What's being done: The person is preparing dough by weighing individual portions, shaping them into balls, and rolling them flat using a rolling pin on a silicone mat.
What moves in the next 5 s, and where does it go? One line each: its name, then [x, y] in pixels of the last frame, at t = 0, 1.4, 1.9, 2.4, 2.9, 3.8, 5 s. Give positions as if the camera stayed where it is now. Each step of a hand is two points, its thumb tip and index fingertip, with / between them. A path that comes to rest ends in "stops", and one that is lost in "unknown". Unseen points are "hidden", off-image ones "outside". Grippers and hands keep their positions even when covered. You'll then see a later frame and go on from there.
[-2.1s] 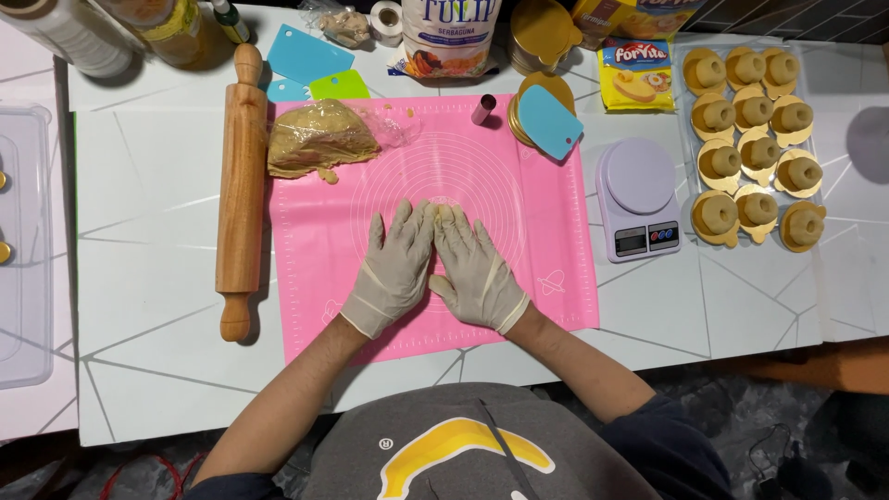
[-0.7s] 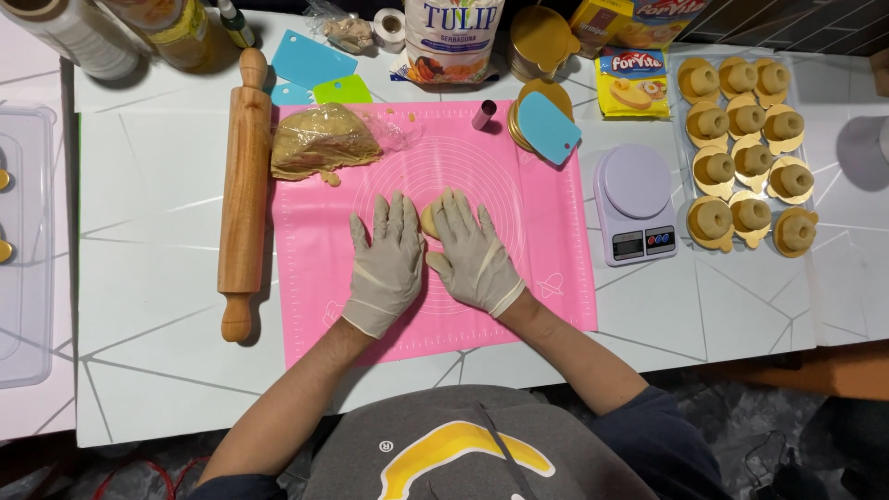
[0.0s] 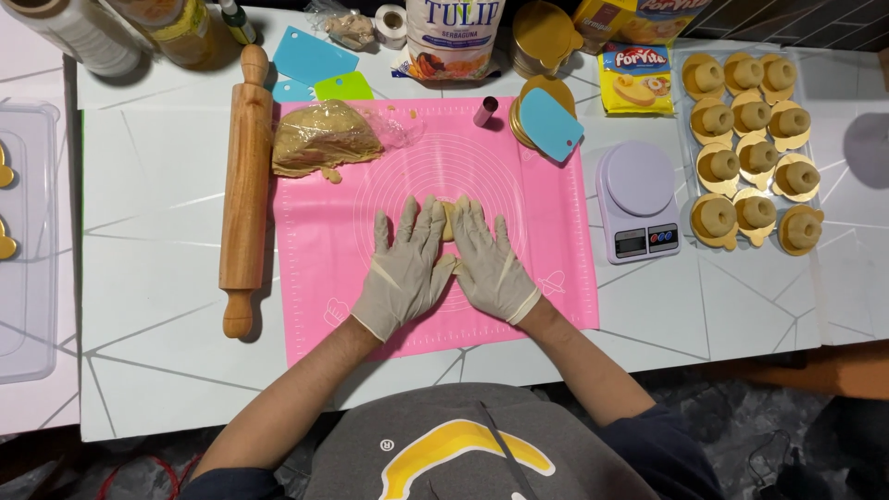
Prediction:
left hand: [453, 260]/[442, 208] [467, 261]/[463, 209] [439, 254]/[435, 208] [441, 260]/[443, 214] [447, 246]/[446, 203] [398, 244]/[424, 196] [452, 272]/[455, 223]
right hand: [456, 266]/[451, 213] [482, 237]/[482, 201] [437, 253]/[440, 207] [443, 262]/[450, 216] [451, 252]/[451, 205] [430, 266]/[426, 217] [454, 274]/[455, 232]

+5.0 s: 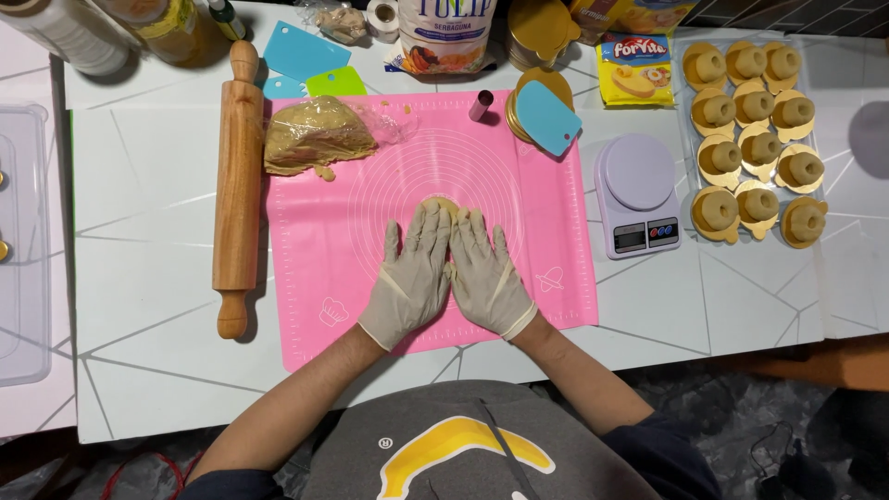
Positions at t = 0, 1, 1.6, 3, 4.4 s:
left hand: [447, 268]/[449, 219] [427, 261]/[421, 214] [421, 266]/[415, 212] [475, 258]/[454, 203] [485, 254]/[460, 198]
right hand: [450, 270]/[449, 228] [431, 253]/[433, 204] [424, 264]/[421, 211] [475, 232]/[475, 196] [487, 221]/[479, 190]

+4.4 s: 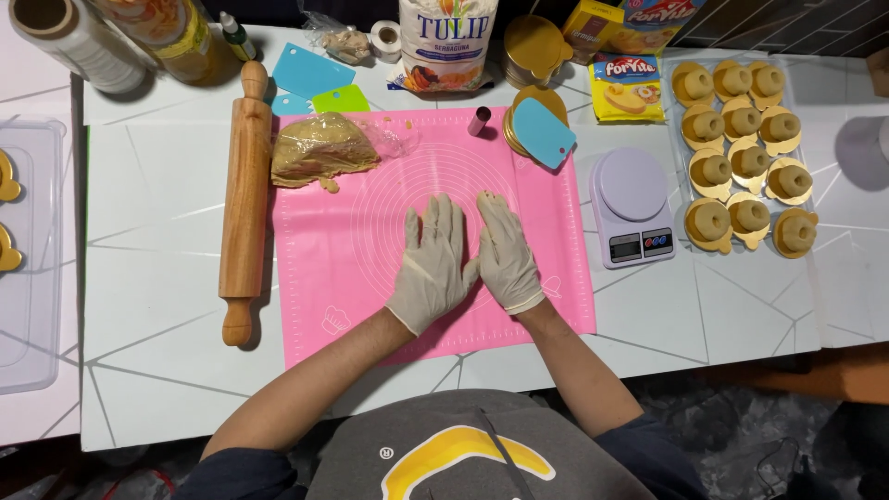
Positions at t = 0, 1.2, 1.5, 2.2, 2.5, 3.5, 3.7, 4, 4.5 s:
left hand: [482, 262]/[458, 208] [413, 263]/[406, 210] [415, 263]/[411, 213] [452, 256]/[443, 211] [453, 255]/[445, 209] [446, 269]/[440, 218] [433, 269]/[437, 216] [414, 255]/[406, 205] [417, 257]/[407, 208]
right hand: [484, 230]/[477, 200] [417, 270]/[419, 223] [421, 278]/[421, 227] [449, 263]/[447, 221] [462, 256]/[456, 214] [443, 263]/[453, 215] [437, 273]/[441, 227] [432, 274]/[437, 228] [422, 289]/[430, 236]

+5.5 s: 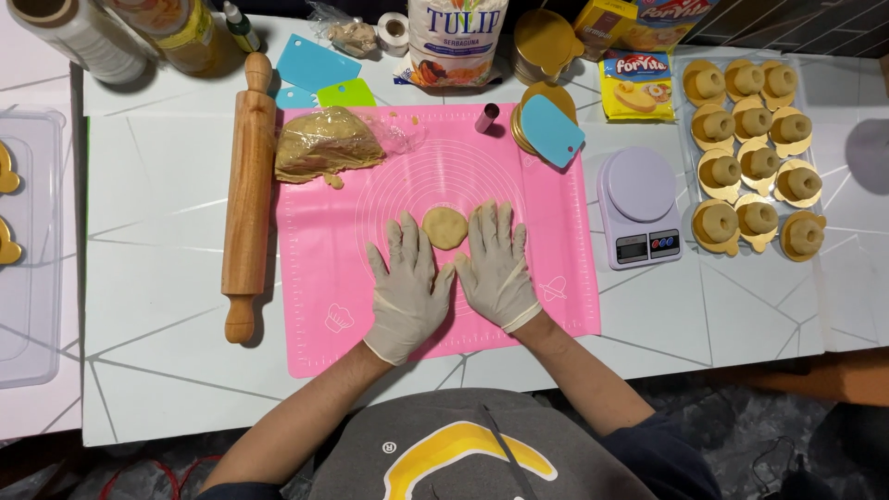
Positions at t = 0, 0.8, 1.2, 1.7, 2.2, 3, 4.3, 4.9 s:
left hand: [453, 267]/[422, 227] [450, 256]/[418, 209] [450, 262]/[429, 213] [451, 262]/[445, 209] [483, 261]/[459, 206] [477, 283]/[459, 222] [470, 259]/[439, 205] [487, 255]/[452, 201]
right hand: [460, 257]/[473, 213] [465, 245]/[468, 203] [449, 256]/[444, 214] [451, 248]/[448, 211] [504, 224]/[494, 195] [504, 226]/[493, 199] [508, 224]/[501, 189] [509, 223]/[503, 190]

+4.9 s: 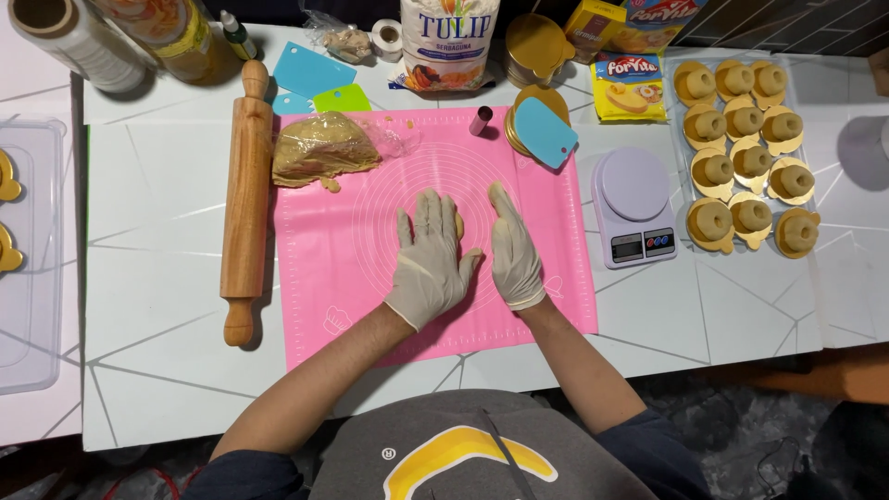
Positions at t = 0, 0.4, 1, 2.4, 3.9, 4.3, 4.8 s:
left hand: [482, 255]/[446, 203] [488, 257]/[450, 202] [481, 280]/[460, 219] [442, 274]/[419, 231] [457, 246]/[448, 197] [424, 260]/[436, 212] [420, 267]/[426, 219]
right hand: [502, 223]/[496, 191] [501, 224]/[495, 192] [494, 226]/[486, 196] [459, 257]/[454, 219] [495, 229]/[488, 199] [477, 245]/[464, 210] [454, 258]/[449, 222]

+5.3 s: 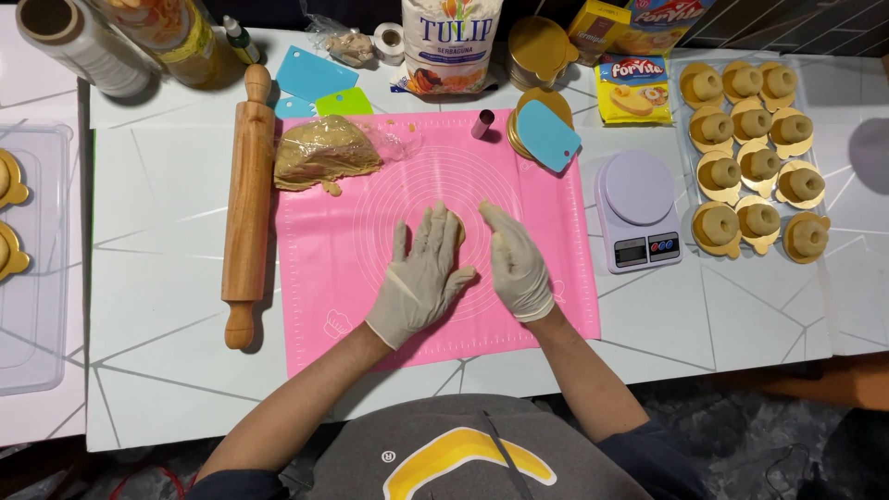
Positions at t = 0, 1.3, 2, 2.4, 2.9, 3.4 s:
left hand: [476, 276]/[455, 219] [469, 263]/[435, 205] [456, 272]/[418, 225] [436, 277]/[422, 235] [430, 270]/[427, 225] [447, 273]/[424, 230]
right hand: [497, 237]/[484, 207] [493, 233]/[488, 205] [461, 247]/[459, 210] [439, 269]/[429, 234] [464, 248]/[453, 214] [451, 253]/[457, 212]

